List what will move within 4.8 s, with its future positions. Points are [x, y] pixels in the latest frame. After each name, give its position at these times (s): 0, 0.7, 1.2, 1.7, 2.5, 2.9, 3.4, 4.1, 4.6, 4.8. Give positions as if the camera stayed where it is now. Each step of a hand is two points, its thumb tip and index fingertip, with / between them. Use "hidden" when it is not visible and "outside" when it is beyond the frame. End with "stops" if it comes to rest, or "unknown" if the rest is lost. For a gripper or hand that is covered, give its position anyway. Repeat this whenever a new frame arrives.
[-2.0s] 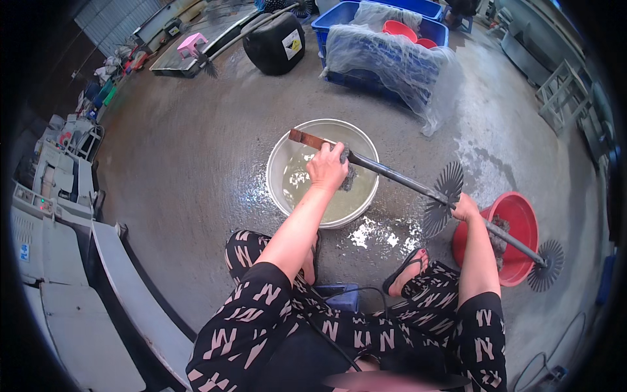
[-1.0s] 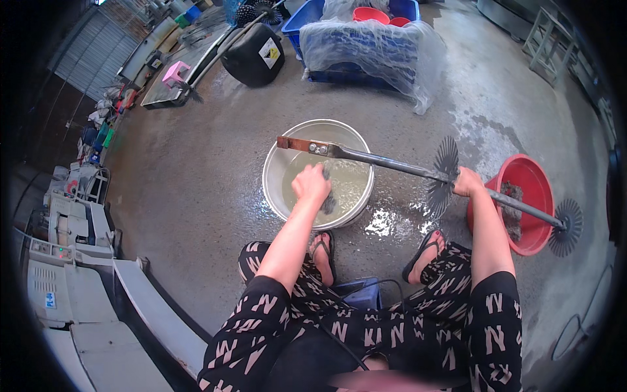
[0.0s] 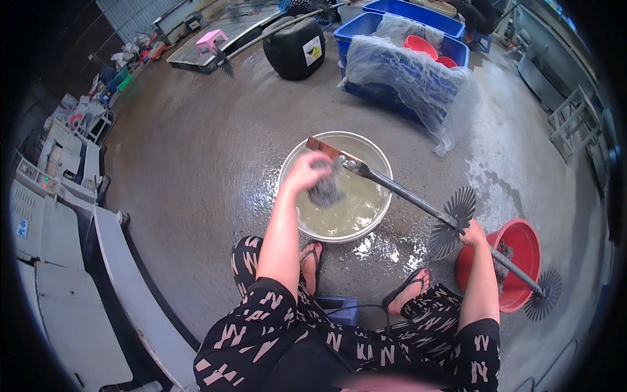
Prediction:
gray steel wool scrubber: [324, 187] [319, 173] [323, 202] [340, 200] [363, 194] [347, 215] [342, 175] [360, 185] [358, 187] [340, 204]
left hand: [330, 173]/[332, 162] [323, 166]/[321, 155] [323, 189]/[322, 177] [345, 196]/[343, 179] [361, 187]/[358, 174] [348, 218]/[350, 208] [341, 159]/[332, 153] [362, 168]/[358, 157] [357, 172]/[354, 162] [341, 187]/[337, 177]

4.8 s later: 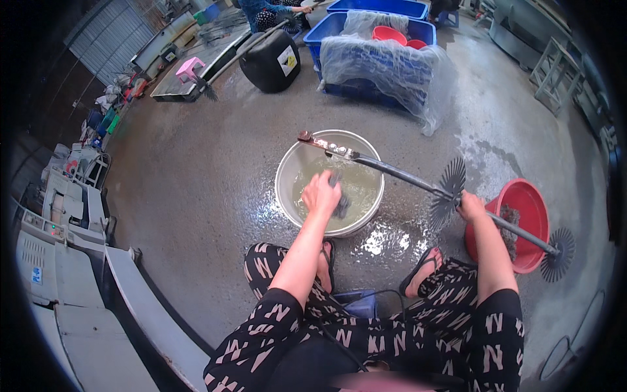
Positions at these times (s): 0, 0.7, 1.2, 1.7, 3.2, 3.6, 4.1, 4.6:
gray steel wool scrubber: [339, 199] [353, 172] [357, 173] [312, 198] [345, 172] [322, 212] [346, 181] [357, 152]
left hand: [336, 183]/[331, 174] [345, 152]/[336, 144] [349, 157]/[343, 145] [324, 195]/[324, 182] [347, 153]/[342, 143] [325, 201]/[323, 188] [351, 183]/[350, 164] [356, 138]/[353, 128]

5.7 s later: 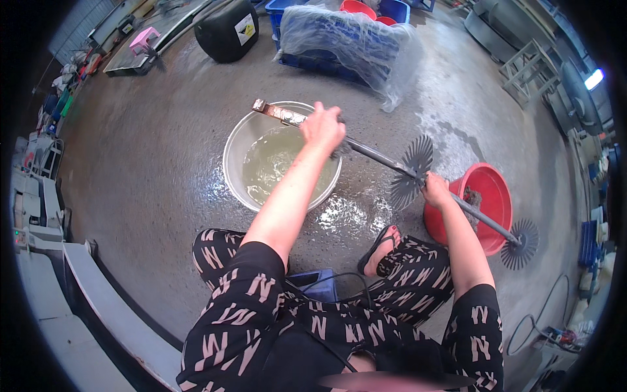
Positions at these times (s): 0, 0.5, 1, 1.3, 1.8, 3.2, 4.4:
gray steel wool scrubber: [339, 145] [359, 148] [316, 135] [296, 169] [306, 149] [314, 136] [309, 144]
left hand: [339, 125]/[338, 114] [366, 138]/[368, 130] [315, 118]/[310, 108] [296, 155]/[290, 145] [305, 135]/[298, 123] [307, 116]/[295, 110] [311, 127]/[299, 121]

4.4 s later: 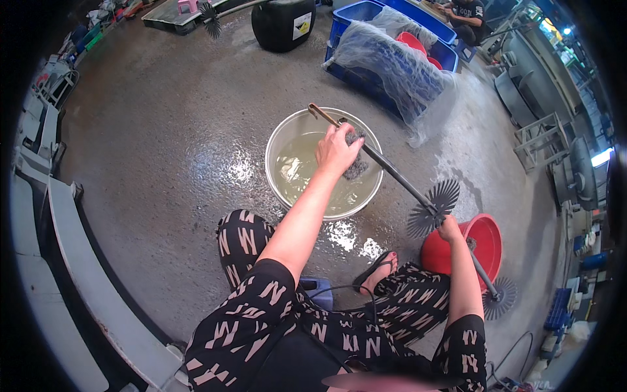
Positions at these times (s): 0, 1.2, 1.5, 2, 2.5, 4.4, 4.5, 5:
gray steel wool scrubber: [354, 157] [348, 156] [352, 158] [338, 160] [326, 169] [323, 122] [321, 117] [310, 159]
left hand: [360, 142]/[350, 133] [353, 145]/[346, 139] [351, 141]/[344, 135] [341, 147]/[335, 137] [335, 160]/[332, 150] [322, 121]/[326, 108] [321, 118]/[322, 105] [316, 150]/[319, 141]

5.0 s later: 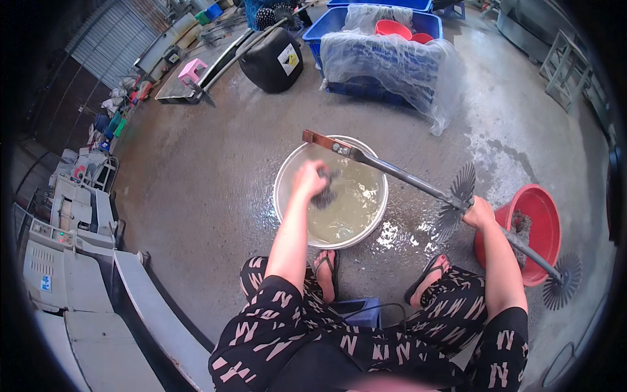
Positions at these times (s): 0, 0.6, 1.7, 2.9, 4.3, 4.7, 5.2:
metal rod with spiked discs and copper hook: [441, 196] [440, 193] [439, 193] [441, 191] [139, 169] [106, 196] [78, 148]
gray steel wool scrubber: [322, 190] [326, 155] [315, 150] [333, 155] hidden hidden hidden
left hand: [325, 180]/[326, 170] [323, 151]/[319, 142] [312, 146]/[307, 136] [327, 153]/[324, 145] [153, 159]/[115, 142] [128, 237]/[95, 238] [126, 237]/[112, 248]
right hand: [461, 215]/[467, 205] [465, 210]/[470, 204] [465, 210]/[469, 203] [467, 209]/[469, 203] [324, 78]/[329, 65] [153, 142]/[158, 104] [114, 105]/[117, 86]

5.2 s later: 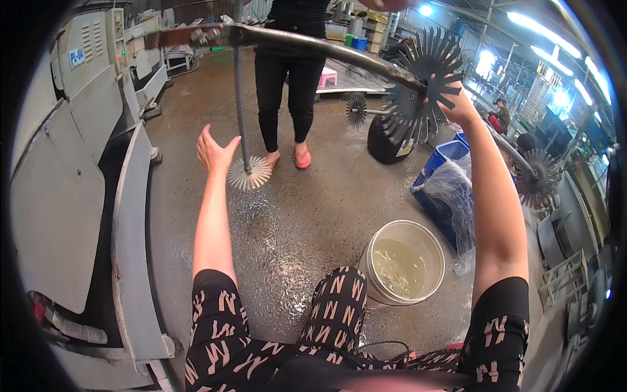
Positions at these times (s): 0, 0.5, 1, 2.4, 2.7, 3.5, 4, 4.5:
metal rod with spiked discs and copper hook: [411, 82] [415, 63] [447, 38] [447, 38] hidden hidden hidden hidden
metal rod with spiked discs and copper hook: [237, 54] [237, 54] [257, 59] hidden [585, 262] [482, 291] [454, 306] [449, 313]
left hand: [236, 138]/[208, 127] [238, 127]/[219, 126] [263, 118]/[260, 132] [461, 255]/[453, 243] [425, 276]/[417, 268] [394, 286]/[390, 276] [390, 295]/[388, 285] [388, 297]/[388, 287]
right hand: [426, 97]/[429, 88] [423, 81]/[416, 73] [455, 69]/[475, 57] unknown

